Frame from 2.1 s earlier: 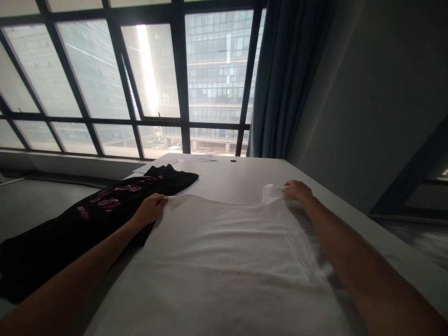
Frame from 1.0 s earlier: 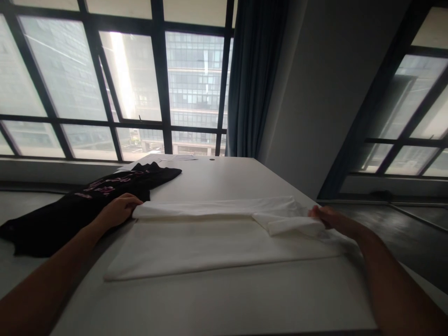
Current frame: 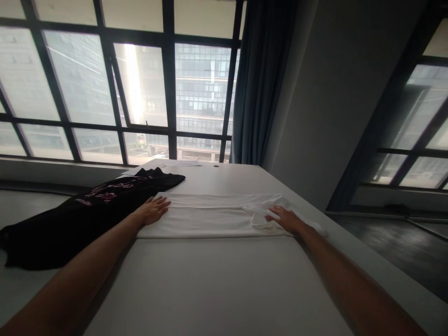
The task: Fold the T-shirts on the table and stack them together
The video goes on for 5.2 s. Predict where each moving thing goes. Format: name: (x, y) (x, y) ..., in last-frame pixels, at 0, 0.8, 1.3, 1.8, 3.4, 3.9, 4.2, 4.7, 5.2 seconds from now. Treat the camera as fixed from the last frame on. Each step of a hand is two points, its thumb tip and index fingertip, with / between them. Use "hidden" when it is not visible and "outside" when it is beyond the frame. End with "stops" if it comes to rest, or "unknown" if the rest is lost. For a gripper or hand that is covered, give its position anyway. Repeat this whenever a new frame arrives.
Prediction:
white T-shirt: (221, 217) (219, 218) (221, 220) (219, 224) (224, 224) (214, 232) (204, 226) (204, 211) (215, 226)
left hand: (169, 210)/(172, 205) (145, 226)/(145, 219) (136, 230)/(138, 226) (143, 236)/(140, 233) (166, 256)/(170, 231) (168, 246)/(171, 225) (170, 252)/(170, 228) (172, 246)/(179, 238) (190, 254)/(196, 258)
right hand: (267, 218)/(269, 210) (302, 232)/(307, 236) (306, 227)/(311, 230) (290, 235)/(290, 229) (276, 227)/(277, 222) (257, 215)/(265, 212) (237, 198)/(241, 194) (221, 188)/(223, 184) (247, 225)/(242, 222)

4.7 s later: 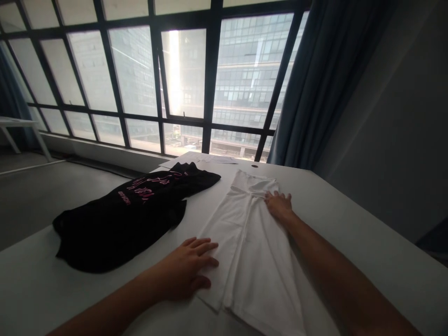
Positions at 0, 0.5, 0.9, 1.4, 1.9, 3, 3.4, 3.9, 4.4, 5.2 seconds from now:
white T-shirt: (246, 229) (269, 263) (276, 273) (291, 317) (277, 263) (281, 271) (275, 306) (273, 307) (270, 296) (272, 299)
left hand: (212, 283)/(219, 268) (241, 317)/(247, 322) (215, 314)/(226, 305) outside (233, 263)/(225, 234) (242, 319)/(243, 308) (235, 283)/(225, 259) (240, 278)/(227, 256) (225, 257)/(233, 237) (235, 308)/(241, 270)
right hand: (266, 198)/(268, 192) (316, 270)/(303, 258) outside/(328, 317) outside (329, 277)/(321, 260) (347, 335)/(327, 315) (334, 298)/(323, 273) (321, 293)/(307, 271) (323, 279)/(315, 260) (311, 314)/(293, 275)

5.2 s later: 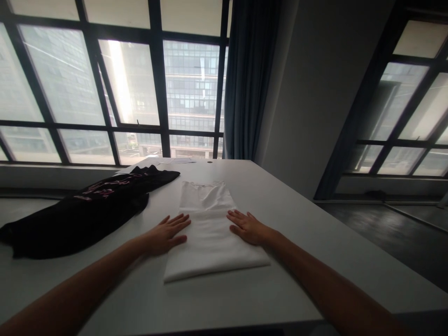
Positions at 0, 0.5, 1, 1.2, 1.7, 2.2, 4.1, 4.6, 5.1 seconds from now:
white T-shirt: (211, 230) (210, 228) (207, 226) (205, 214) (203, 219) (204, 217) (305, 207) stops
black T-shirt with pink lettering: (87, 205) (87, 205) (87, 205) (87, 205) (87, 205) (87, 205) hidden (122, 199) (154, 207)
left hand: (187, 238)/(193, 222) (182, 240)/(184, 241) (177, 219)/(182, 226) (179, 204)/(182, 206) (186, 219)/(185, 213) (199, 240)/(200, 219) unknown
right hand: (229, 226)/(225, 216) (244, 229)/(237, 227) (242, 211)/(239, 216) (234, 201)/(233, 201) (230, 213)/(228, 204) (211, 238)/(210, 217) (258, 203)/(262, 204) (235, 215)/(234, 209) (209, 233)/(204, 214)

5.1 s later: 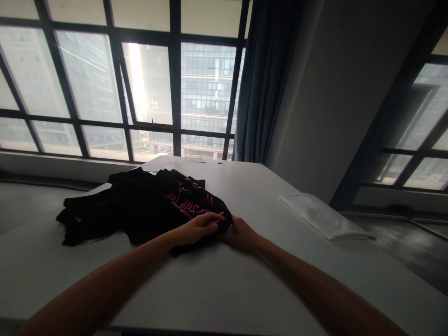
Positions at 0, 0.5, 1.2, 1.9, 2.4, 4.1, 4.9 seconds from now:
black T-shirt with pink lettering: (175, 205) (207, 202) (207, 197) (198, 217) (211, 224) (213, 240) (214, 212)
left hand: (217, 224)/(222, 214) (175, 237)/(186, 212) (175, 216)/(177, 210) (193, 217)/(194, 207) (203, 247)/(204, 249) (156, 193)/(158, 192) (181, 212)/(179, 202)
right hand: (221, 234)/(217, 215) (270, 194)/(271, 192) (264, 206)/(263, 204) (242, 218)/(241, 216) (265, 208)/(264, 208) (276, 191)/(271, 184) (248, 223)/(250, 210)

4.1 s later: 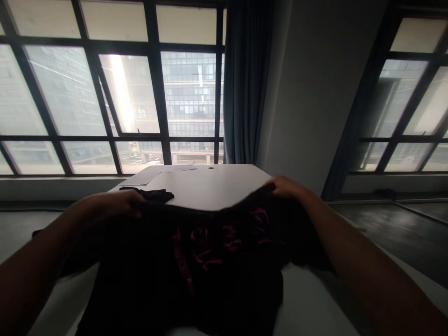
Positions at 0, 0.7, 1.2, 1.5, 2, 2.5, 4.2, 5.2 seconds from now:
black T-shirt with pink lettering: (199, 261) (202, 223) (203, 221) (201, 223) (199, 225) (197, 224) (200, 220) (200, 230)
left hand: (141, 210)/(143, 208) (171, 226)/(169, 215) (184, 245)/(185, 229) (146, 243)/(155, 229) (120, 256)/(144, 237) (119, 257)/(146, 242) (134, 231)/(124, 234) (128, 253)/(128, 245)
right hand: (266, 193)/(261, 186) (243, 229)/(243, 215) (261, 208)/(260, 204) (285, 220)/(282, 219) (255, 219)/(259, 218) (245, 230)/(237, 224) (278, 203)/(284, 205) (313, 221)/(309, 220)

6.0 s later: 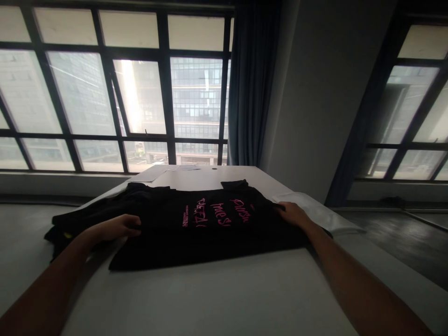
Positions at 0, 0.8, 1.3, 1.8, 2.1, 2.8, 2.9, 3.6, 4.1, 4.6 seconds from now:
left hand: (141, 235)/(137, 233) (160, 232)/(162, 218) (161, 229)/(160, 218) (156, 218)/(157, 220) (157, 215)/(157, 217) (156, 223)/(158, 224) (155, 224)/(158, 225) (167, 205)/(169, 203) (161, 188)/(164, 188) (152, 210)/(158, 209)
right hand: (275, 207)/(274, 208) (255, 215)/(257, 206) (259, 215)/(267, 209) (266, 189)/(262, 184) (268, 186)/(267, 180) (252, 197)/(249, 198) (245, 191)/(242, 191) (241, 189)/(237, 188) (262, 181)/(257, 180) (253, 201)/(241, 197)

